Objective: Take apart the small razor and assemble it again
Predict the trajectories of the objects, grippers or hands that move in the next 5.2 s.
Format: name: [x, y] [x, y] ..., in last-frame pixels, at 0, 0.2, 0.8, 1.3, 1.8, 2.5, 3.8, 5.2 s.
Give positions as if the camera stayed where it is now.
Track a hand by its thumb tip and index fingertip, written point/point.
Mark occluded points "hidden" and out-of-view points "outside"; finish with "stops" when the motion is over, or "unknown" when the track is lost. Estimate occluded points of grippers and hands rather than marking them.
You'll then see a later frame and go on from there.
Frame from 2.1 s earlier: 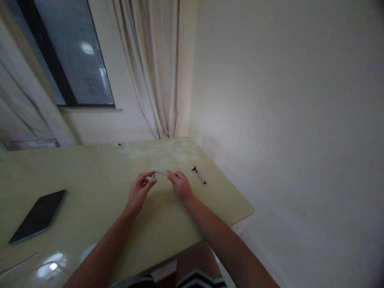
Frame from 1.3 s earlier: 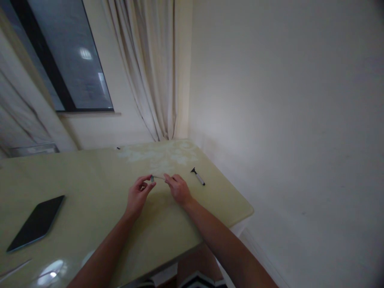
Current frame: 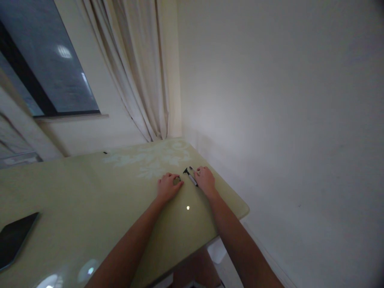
razor handle, silver and black: [191, 178] [189, 174] [188, 173] [153, 181] [137, 187] [139, 195] [160, 196] [195, 169]
small white brush with dark bristles: [195, 174] [191, 175] [191, 175] [191, 175] [191, 175] [194, 174] [135, 192] [139, 188]
green and black razor cartridge: [177, 180] [177, 179] [141, 190] [124, 193] [121, 194] hidden [118, 197] [118, 197]
green and black razor cartridge: [185, 170] [185, 171] [183, 169] [147, 179] [134, 186] [134, 185] [150, 187] [182, 176]
left hand: [182, 181]/[179, 177] [182, 181]/[178, 178] [146, 193]/[145, 191] [127, 194]/[128, 191] [126, 195]/[125, 192] [130, 187]/[129, 195] [145, 195]/[147, 181] [179, 182]/[177, 172]
right hand: [195, 172]/[197, 171] [191, 174]/[194, 174] [190, 175]/[192, 174] [156, 183]/[155, 179] [140, 190]/[139, 184] [203, 173]/[202, 169] [151, 190]/[154, 201] [201, 162]/[194, 170]

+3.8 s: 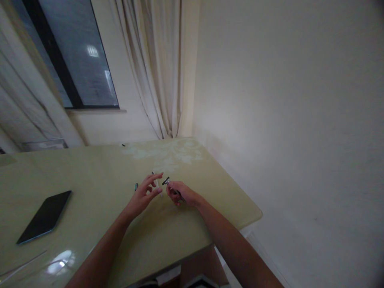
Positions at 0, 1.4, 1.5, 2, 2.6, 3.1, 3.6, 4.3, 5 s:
razor handle, silver and black: [175, 190] [208, 169] [207, 168] [189, 170] [179, 187] [180, 180] [175, 189] stops
green and black razor cartridge: [136, 186] [136, 186] [136, 186] [136, 185] [166, 185] [167, 184] [166, 188] [163, 182] [163, 184]
green and black razor cartridge: [166, 181] [195, 174] stops
left hand: [162, 187]/[163, 175] [190, 180]/[188, 170] [180, 179]/[179, 172] [137, 187]/[134, 183] [169, 190]/[168, 181] [167, 188]/[167, 179] [166, 185]/[165, 195] [164, 186]/[167, 179] [165, 188]/[168, 180]
right hand: [168, 183]/[169, 194] [214, 163]/[206, 169] [213, 163]/[205, 169] [190, 164]/[185, 174] [168, 184]/[166, 188] [168, 182]/[168, 184] [165, 190]/[165, 190] [171, 184]/[169, 191] [169, 186]/[169, 194]

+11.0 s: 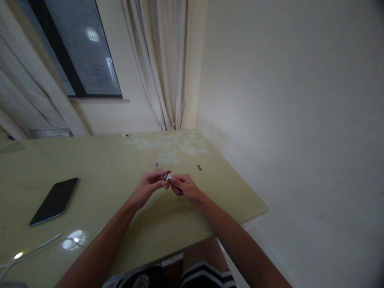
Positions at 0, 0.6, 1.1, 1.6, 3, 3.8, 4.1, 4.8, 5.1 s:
razor handle, silver and black: [173, 182] [174, 180] [175, 178] [176, 176] [209, 168] stops
small white brush with dark bristles: [159, 168] [159, 168] [159, 168] [159, 168] hidden [176, 165] [173, 167] [173, 168] [175, 165]
green and black razor cartridge: [166, 176] [167, 174] [165, 172] [164, 171] [205, 160] stops
green and black razor cartridge: [199, 167] [199, 167] [199, 167] [199, 167] [199, 167] [168, 175] [171, 177] [172, 175] [161, 169]
left hand: [167, 182]/[170, 173] [169, 179]/[171, 171] [167, 176]/[168, 168] [166, 175]/[167, 167] [198, 169]/[197, 162] [170, 177]/[166, 170] [172, 180]/[169, 177] [173, 182]/[172, 174] [163, 172]/[161, 166]
right hand: [172, 178]/[167, 189] [174, 175]/[174, 188] [168, 178]/[170, 185] [169, 177]/[169, 180] [213, 154]/[209, 162] [168, 170]/[171, 174] [169, 174]/[171, 178] [167, 177]/[168, 180] [174, 165]/[171, 169]

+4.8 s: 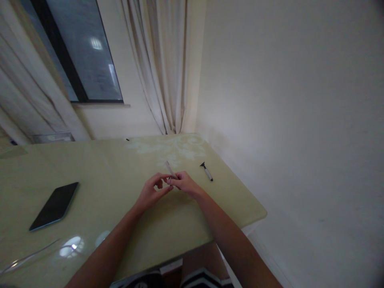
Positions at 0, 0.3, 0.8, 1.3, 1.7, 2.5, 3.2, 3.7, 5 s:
small white brush with dark bristles: [172, 172] [173, 169] [168, 170] [169, 171] [167, 172] [167, 175] [166, 174] [165, 176] [169, 171]
green and black razor cartridge: [170, 179] [161, 173] [157, 170] stops
left hand: [172, 186]/[171, 178] [162, 176]/[160, 170] [158, 173]/[157, 167] stops
right hand: [166, 181]/[167, 185] [173, 169]/[171, 173] [171, 173]/[169, 165] [171, 173]/[169, 167] [170, 174]/[167, 168] [168, 176]/[166, 170] [169, 175]/[168, 170] [168, 177]/[166, 172] [170, 174]/[169, 170]

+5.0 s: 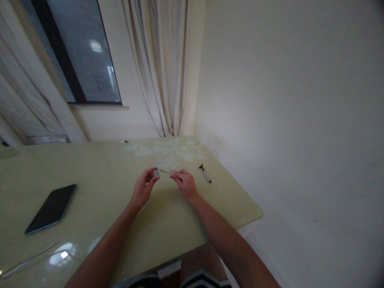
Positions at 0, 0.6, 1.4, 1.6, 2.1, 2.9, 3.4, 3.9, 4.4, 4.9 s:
razor handle, silver and black: [206, 174] [206, 174] [206, 174] [206, 174] [207, 169] [173, 172] [156, 179] [154, 173] [147, 179] [148, 179]
small white brush with dark bristles: [169, 173] [195, 157] [214, 171] [214, 171] [212, 172] [212, 172] [212, 172] [212, 172] [212, 172] [180, 172]
green and black razor cartridge: [200, 166] [200, 166] [200, 166] [200, 166] [202, 167] [167, 167] [150, 173] stops
green and black razor cartridge: [157, 173] [162, 178] [195, 174] [194, 174] [170, 176] [141, 181] [140, 181] [140, 181] hidden hidden
left hand: [159, 176]/[157, 170] [164, 181]/[162, 174] [198, 176]/[194, 171] [197, 176]/[194, 170] [176, 178]/[174, 175] [143, 181]/[143, 178] [149, 178]/[149, 171] [145, 182]/[142, 172] [158, 188]/[161, 182] [155, 188]/[158, 186]
right hand: [170, 177]/[168, 173] [191, 158]/[188, 162] [211, 172]/[211, 171] [211, 172]/[211, 170] [205, 168]/[204, 169] [174, 173]/[171, 169] [158, 181]/[153, 173] [156, 175]/[154, 174] [190, 168]/[189, 164] [185, 176]/[181, 173]

